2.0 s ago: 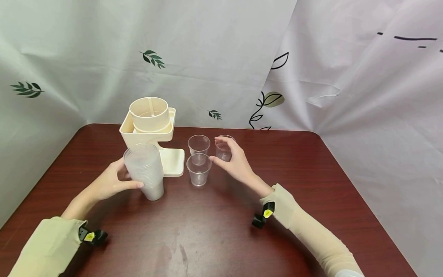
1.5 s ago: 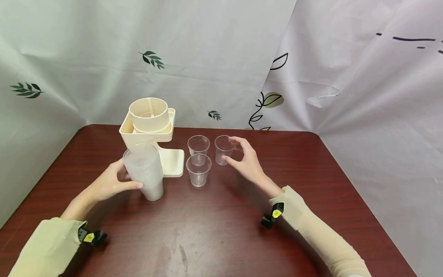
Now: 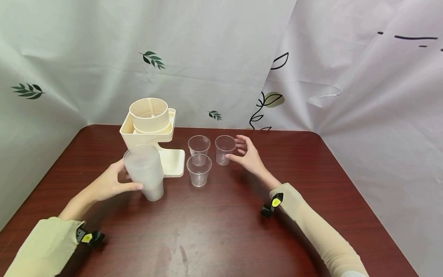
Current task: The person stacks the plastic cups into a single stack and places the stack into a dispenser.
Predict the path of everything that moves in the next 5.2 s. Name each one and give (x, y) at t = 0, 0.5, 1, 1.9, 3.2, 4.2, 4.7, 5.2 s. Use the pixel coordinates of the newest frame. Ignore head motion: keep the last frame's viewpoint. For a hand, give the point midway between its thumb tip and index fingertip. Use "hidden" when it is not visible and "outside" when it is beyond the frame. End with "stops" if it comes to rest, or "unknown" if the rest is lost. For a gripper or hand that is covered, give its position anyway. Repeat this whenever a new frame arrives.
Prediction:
clear plastic cup: (224, 150) (224, 150) (224, 150) (224, 150) (227, 148) (226, 137) (220, 134) (213, 131)
right hand: (229, 146) (227, 146) (225, 146) (225, 146) (227, 143) (226, 130) (220, 126) (211, 123)

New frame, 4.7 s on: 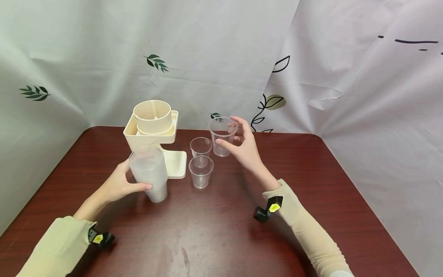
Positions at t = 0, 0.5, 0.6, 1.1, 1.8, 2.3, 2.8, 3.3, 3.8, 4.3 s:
clear plastic cup: (222, 135) (215, 133) (214, 132) (204, 132) (192, 133) (182, 131) (172, 129) (165, 131) (158, 136) (152, 141)
right hand: (222, 128) (213, 125) (212, 124) (202, 123) (189, 123) (179, 122) (170, 122) (164, 124) (159, 127) (152, 132)

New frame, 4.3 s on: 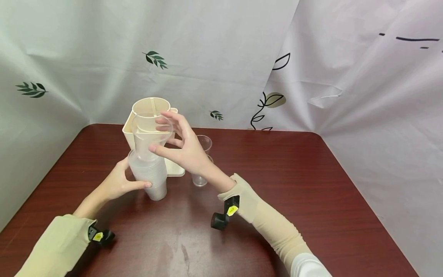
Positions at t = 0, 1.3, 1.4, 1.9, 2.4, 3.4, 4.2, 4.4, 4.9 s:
clear plastic cup: (152, 138) (146, 149) (146, 150) (145, 154) (146, 157) stops
right hand: (151, 130) (144, 139) (144, 140) (143, 144) (144, 148) (144, 152) (145, 152) (146, 152) (159, 154)

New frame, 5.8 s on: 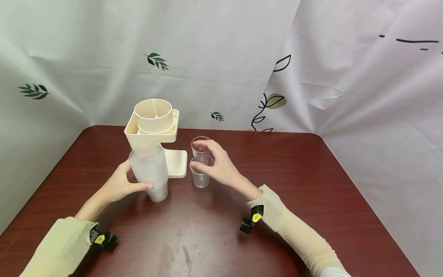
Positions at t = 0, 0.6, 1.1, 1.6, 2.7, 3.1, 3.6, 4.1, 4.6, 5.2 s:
clear plastic cup: (201, 172) (201, 172) (201, 172) (201, 172) (204, 171) (203, 171) (203, 170) (203, 166) (200, 159) (197, 152)
right hand: (189, 155) (205, 157) (206, 163) (204, 167) (199, 168) (198, 169) (197, 167) (197, 162) (194, 152) (189, 144)

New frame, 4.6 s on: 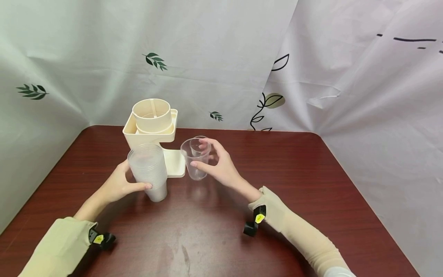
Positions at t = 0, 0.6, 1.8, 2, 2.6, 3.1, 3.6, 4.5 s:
clear plastic cup: (196, 158) (192, 151) (180, 135) (177, 132) (168, 123) (158, 126) (153, 133) (149, 144)
right hand: (192, 152) (187, 143) (178, 126) (175, 123) (168, 116) (159, 119) (153, 127) (147, 135)

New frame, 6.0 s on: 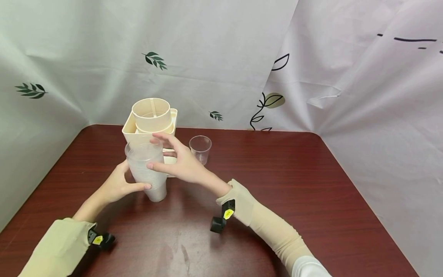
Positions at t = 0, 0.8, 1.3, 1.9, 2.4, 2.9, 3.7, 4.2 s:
right hand: (145, 149) (145, 153) (145, 154) (155, 159) (174, 160) (193, 159) (209, 150) (203, 147)

